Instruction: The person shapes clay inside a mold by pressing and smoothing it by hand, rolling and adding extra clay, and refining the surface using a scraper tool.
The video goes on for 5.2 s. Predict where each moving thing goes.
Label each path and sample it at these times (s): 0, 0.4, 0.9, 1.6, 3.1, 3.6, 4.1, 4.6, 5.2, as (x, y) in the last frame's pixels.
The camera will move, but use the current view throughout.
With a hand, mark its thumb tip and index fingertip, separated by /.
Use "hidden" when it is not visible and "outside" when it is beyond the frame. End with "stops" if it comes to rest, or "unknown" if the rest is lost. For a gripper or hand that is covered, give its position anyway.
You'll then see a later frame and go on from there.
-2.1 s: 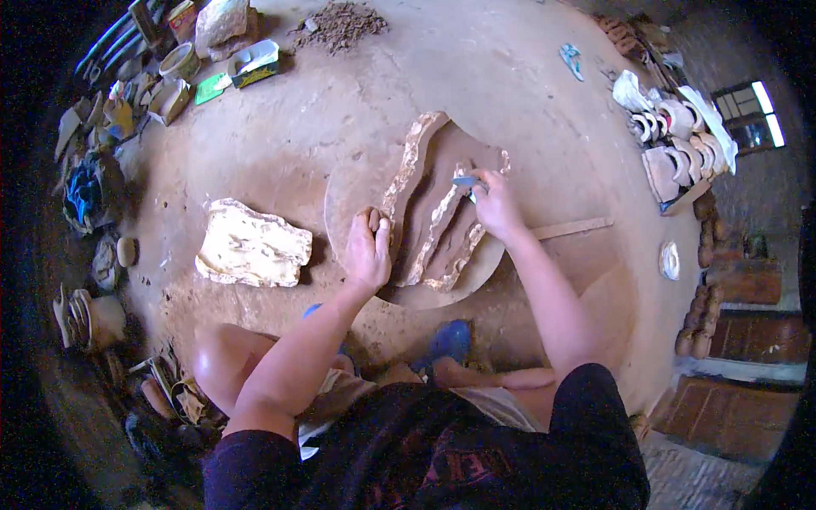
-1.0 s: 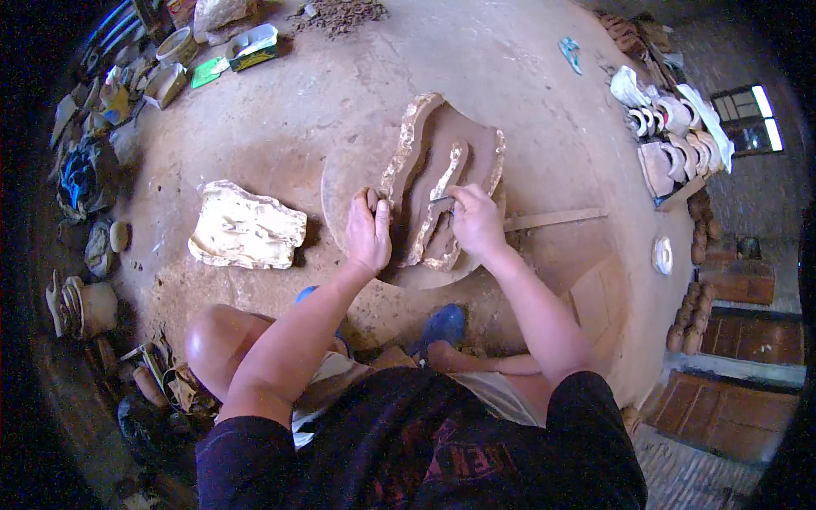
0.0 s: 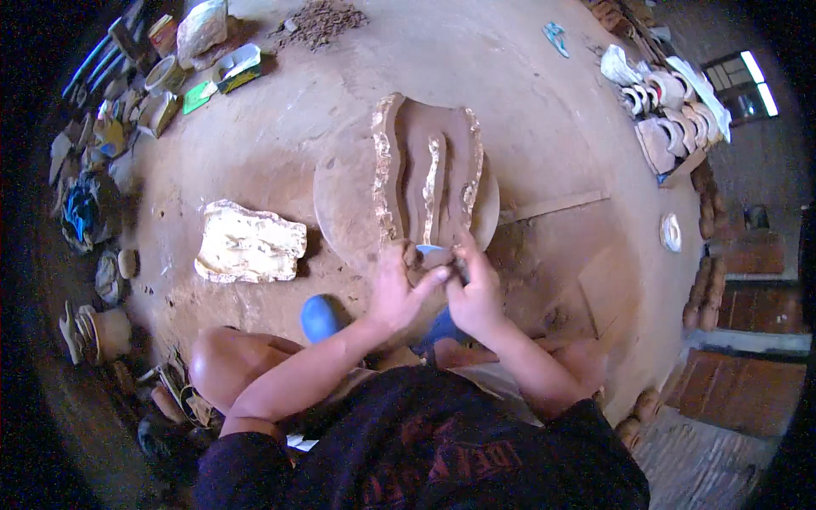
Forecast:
clay-lined plaster mold: (428, 178) (427, 183) (427, 183) (427, 183) (425, 192) (423, 192) (415, 193) (415, 190) (428, 184)
light blue scraper: (432, 250) (504, 232) hidden hidden hidden hidden hidden hidden hidden
small lump of clay: (413, 259) (356, 204) (355, 205) (355, 203) (422, 287) (422, 290) (411, 245) (339, 205) (335, 185)
left hand: (434, 264)/(408, 242) (348, 194)/(361, 200) (381, 197)/(370, 202) (381, 197)/(366, 200) (421, 258)/(423, 278) (432, 266)/(436, 283) (415, 246)/(412, 243) (349, 205)/(332, 188) (342, 185)/(333, 176)
right hand: (453, 266)/(460, 235) (509, 237)/(513, 225) (450, 157)/(452, 163) (450, 246)/(454, 239) (433, 290)/(435, 273) (425, 295)/(432, 272) (428, 257)/(432, 249) (482, 219)/(479, 219) (471, 173)/(467, 172)

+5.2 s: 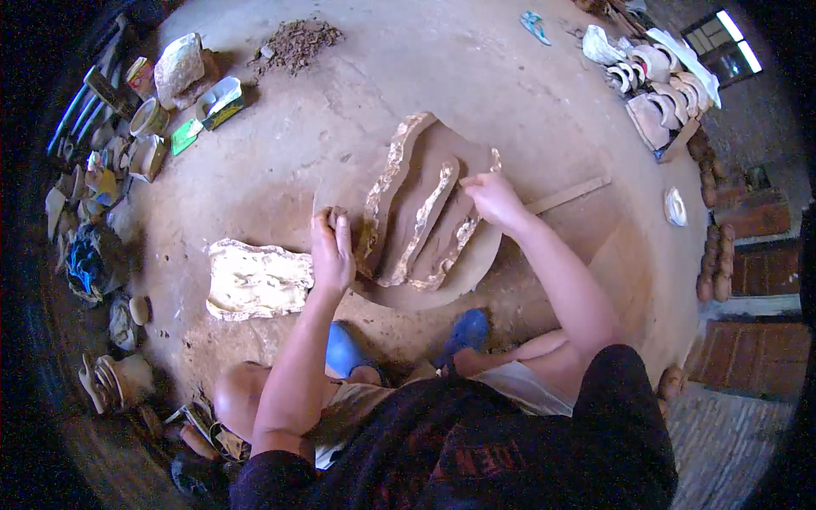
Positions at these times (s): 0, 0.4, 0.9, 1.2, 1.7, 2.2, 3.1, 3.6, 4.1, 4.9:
light blue scraper: hidden hidden hidden hidden hidden hidden (476, 278) (469, 275) (519, 199) (474, 215)
small lump of clay: (334, 219) (381, 246) (386, 246) (386, 244) (433, 272) (443, 326) (356, 264) (360, 280) (369, 283) (374, 285)
left hand: (341, 218)/(331, 209) (388, 251)/(375, 237) (395, 251)/(378, 238) (393, 248)/(377, 236) (418, 256)/(408, 255) (450, 307)/(446, 325) (370, 262)/(361, 262) (382, 277)/(372, 271) (397, 282)/(386, 269) (402, 282)/(384, 269)
right hand: (469, 186)/(465, 186) (449, 199)/(447, 201) (461, 227)/(463, 229) (458, 254)/(463, 258) (437, 294)/(434, 266) (449, 333)/(454, 315) (522, 274)/(522, 274) (472, 277)/(476, 261) (522, 205)/(528, 194) (477, 223)/(476, 208)

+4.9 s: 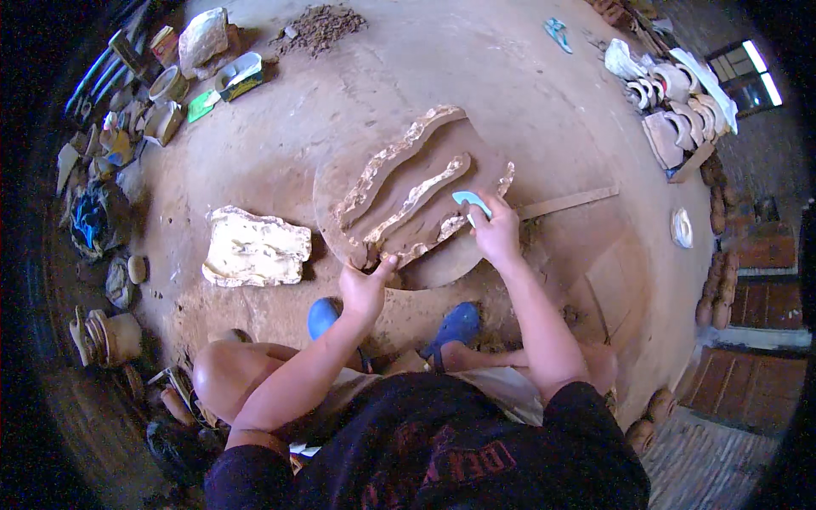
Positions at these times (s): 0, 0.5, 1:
light blue scraper: (471, 200) (447, 221) (446, 228)
left hand: (392, 258)/(377, 245) (398, 258)/(386, 252) (398, 260)/(393, 255)
right hand: (473, 208)/(474, 194) (454, 227)/(453, 214) (445, 235)/(443, 221)

